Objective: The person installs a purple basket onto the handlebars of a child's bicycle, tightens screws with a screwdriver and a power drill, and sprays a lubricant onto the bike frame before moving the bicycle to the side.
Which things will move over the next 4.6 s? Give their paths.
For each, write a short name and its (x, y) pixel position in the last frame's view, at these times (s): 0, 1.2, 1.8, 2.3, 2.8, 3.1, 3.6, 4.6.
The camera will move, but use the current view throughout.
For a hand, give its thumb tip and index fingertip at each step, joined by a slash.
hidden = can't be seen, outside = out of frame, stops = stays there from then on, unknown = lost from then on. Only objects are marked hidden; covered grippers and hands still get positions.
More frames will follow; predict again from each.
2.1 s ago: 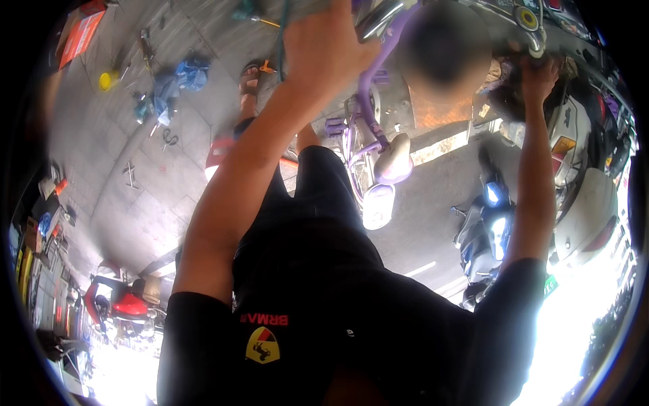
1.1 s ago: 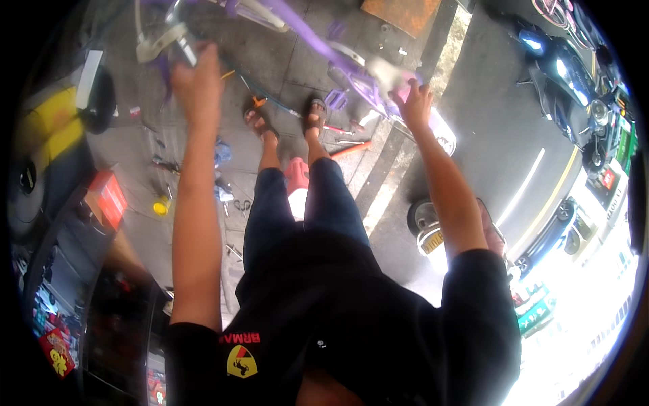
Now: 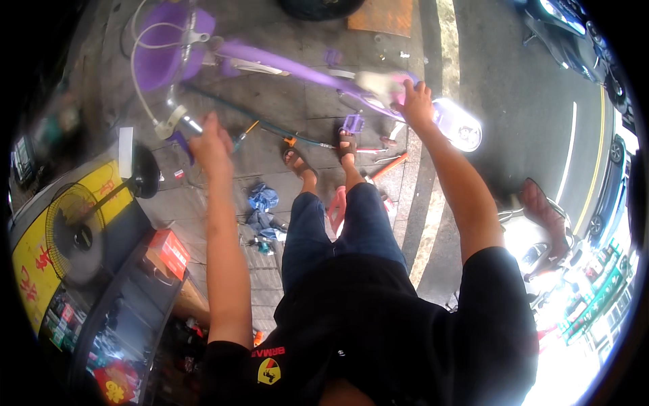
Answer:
purple child's bicycle: (309, 74) (301, 75) (313, 67) (305, 66) (255, 67) (264, 64) (302, 72) (304, 86)
left hand: (212, 114)/(214, 115) (172, 143)/(187, 129) (173, 145)/(192, 130) (180, 130)/(199, 120) (171, 143)/(182, 137) (181, 128)/(188, 129) (223, 122)/(230, 128) (186, 113)/(198, 112)
right hand: (396, 107)/(407, 85) (349, 126)/(358, 127) (319, 114)/(327, 116) (297, 100)/(310, 102) (293, 101)/(304, 102) (302, 100)/(311, 104) (335, 116)/(344, 106) (396, 127)/(395, 125)

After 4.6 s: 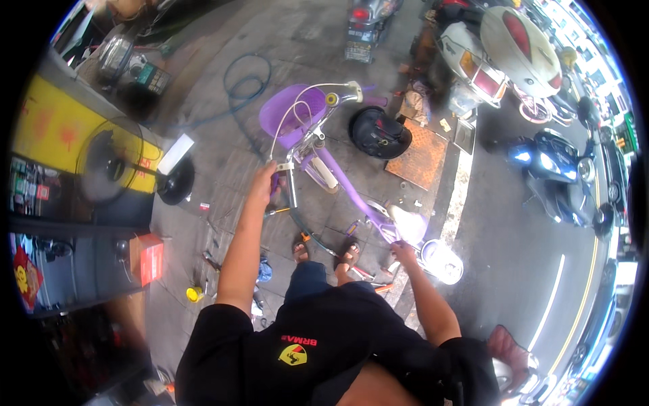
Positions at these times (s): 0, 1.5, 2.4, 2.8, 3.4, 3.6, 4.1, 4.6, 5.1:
left hand: (276, 161)/(280, 166) (329, 110)/(326, 101) (343, 108)/(337, 98) (338, 111)/(331, 101) (338, 108)/(335, 100) (339, 108)/(335, 100) (330, 123)/(322, 110) (293, 198)/(277, 175) (294, 174)/(286, 148)
right hand: (394, 243)/(394, 244) (362, 114)/(367, 107) (364, 112)/(367, 106) (363, 111)/(368, 105) (362, 109)/(365, 102) (356, 107)/(360, 91) (352, 95)/(361, 93) (352, 95)/(359, 92) (395, 104)/(401, 105)

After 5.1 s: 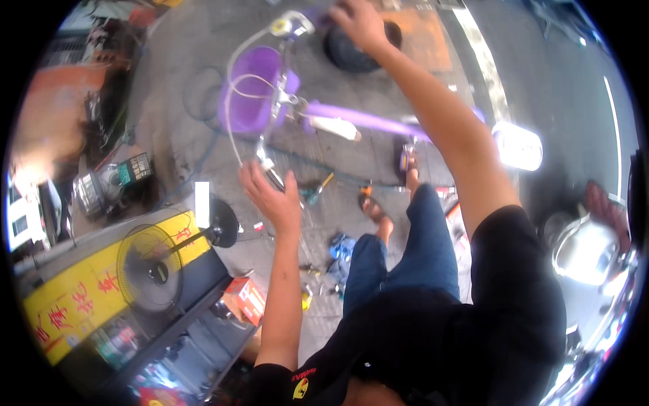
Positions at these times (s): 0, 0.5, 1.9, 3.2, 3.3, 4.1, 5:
purple child's bicycle: (370, 122) (371, 129) (359, 124) (359, 124) (359, 124) (330, 130) (323, 113)
teal cordless drill: (309, 193) (309, 193) (304, 195) (352, 235) (355, 232) (356, 113) (322, 86)
left hand: (288, 175)/(256, 161) (255, 183)/(223, 177) (307, 205)/(303, 197) (343, 255)/(346, 245) (341, 256)/(343, 245) (256, 73)/(246, 70) (250, 54)/(236, 44)
right hand: (330, 10)/(339, 6) (430, 222)/(430, 226) (453, 248)/(457, 250) (358, 249)/(355, 240) (360, 247)/(359, 237) (366, 109)/(348, 114) (329, 90)/(309, 93)

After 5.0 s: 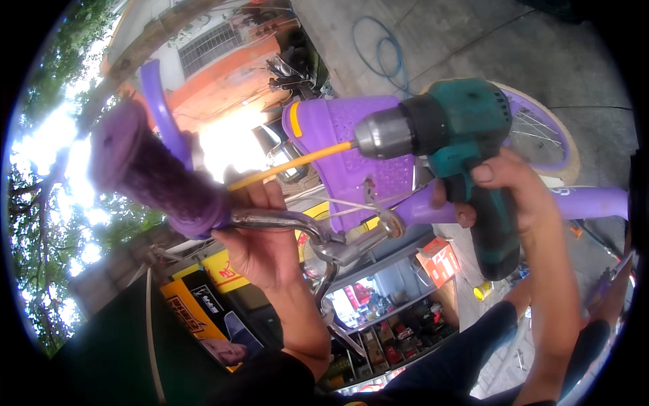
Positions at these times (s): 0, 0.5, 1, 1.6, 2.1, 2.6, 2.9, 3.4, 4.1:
purple child's bicycle: (477, 206) (486, 203) (495, 201) (491, 202) (491, 200) (567, 203) (595, 207) stops
teal cordless drill: (467, 147) (453, 149) (471, 145) (459, 150) (456, 148) (484, 300) outside (478, 399) (586, 312)
right hand: (481, 172)/(437, 159) (474, 172)/(430, 165) (475, 166)/(432, 162) (469, 164)/(425, 162) (466, 165)/(426, 154) (534, 212)/(499, 193) (545, 323)/(527, 302) (539, 346)/(542, 332) (586, 287)/(593, 283)

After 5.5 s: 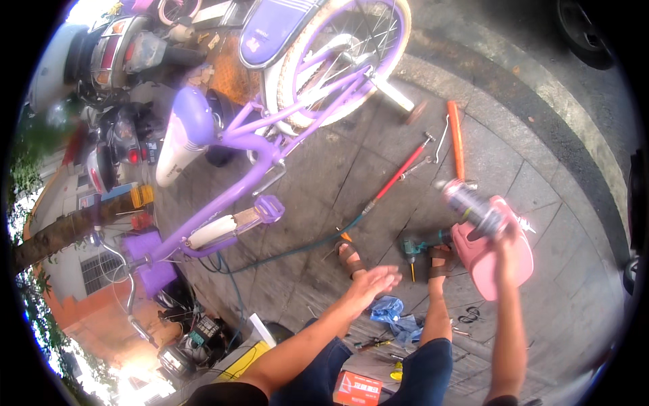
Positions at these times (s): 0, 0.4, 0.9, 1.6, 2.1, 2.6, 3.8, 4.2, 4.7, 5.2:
purple child's bicycle: (225, 198) (225, 198) (225, 198) (238, 190) (235, 193) (239, 190) (245, 185) (257, 176) (257, 176) (218, 204)
lubricant spray can: (473, 208) (354, 241) (350, 234) (372, 110) (373, 105) (376, 114) (396, 242) (431, 307) (434, 364) (352, 394)
left hand: (390, 278)/(395, 270) (373, 265)/(357, 229) (351, 274)/(340, 226) (286, 199)/(280, 196) (286, 201)/(279, 198) (279, 200)/(277, 192) (283, 197)/(293, 190) (333, 239)/(335, 226) (197, 333)/(204, 327) (168, 318)/(182, 311)
right hand: (499, 231)/(505, 217) (382, 277)/(404, 237) (324, 249)/(344, 202) (340, 88)/(343, 62) (340, 83)/(344, 58) (345, 95)/(352, 69) (380, 231)/(399, 206) (408, 300)/(437, 275) (363, 378)/(380, 352) (236, 401)/(203, 382)

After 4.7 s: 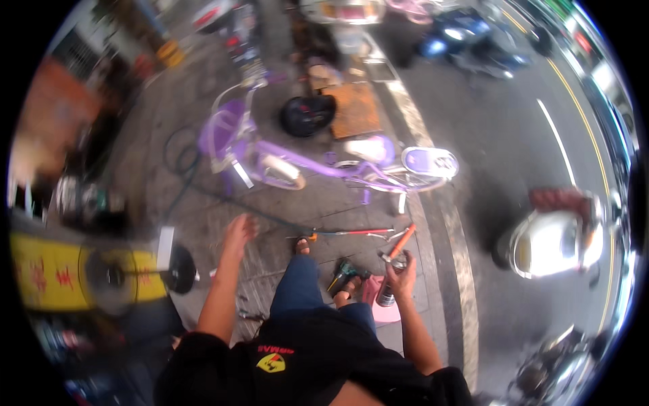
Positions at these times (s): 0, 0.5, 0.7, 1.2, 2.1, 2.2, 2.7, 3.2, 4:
purple child's bicycle: (309, 165) (302, 165) (298, 165) (281, 158) (318, 162) (318, 159) (302, 156) (303, 160) (296, 153)
lubricant spray can: (391, 282) (375, 269) (358, 265) (336, 256) (348, 285) (346, 285) hidden hidden hidden
left hand: (242, 215)/(248, 216) (244, 190)/(255, 195) (253, 189)/(262, 197) (229, 218)/(234, 222) (216, 163)/(225, 170) (215, 163)/(225, 170) (223, 176)/(233, 182) (219, 184)/(231, 193) (226, 192)/(238, 193)
right hand: (388, 264)/(405, 251) (375, 246)/(392, 230) (355, 241)/(373, 223) (332, 247)/(351, 236) (343, 289)/(359, 289) (343, 291)/(357, 291) (392, 161)/(393, 169) (387, 162)/(384, 177) (377, 125)/(377, 138)

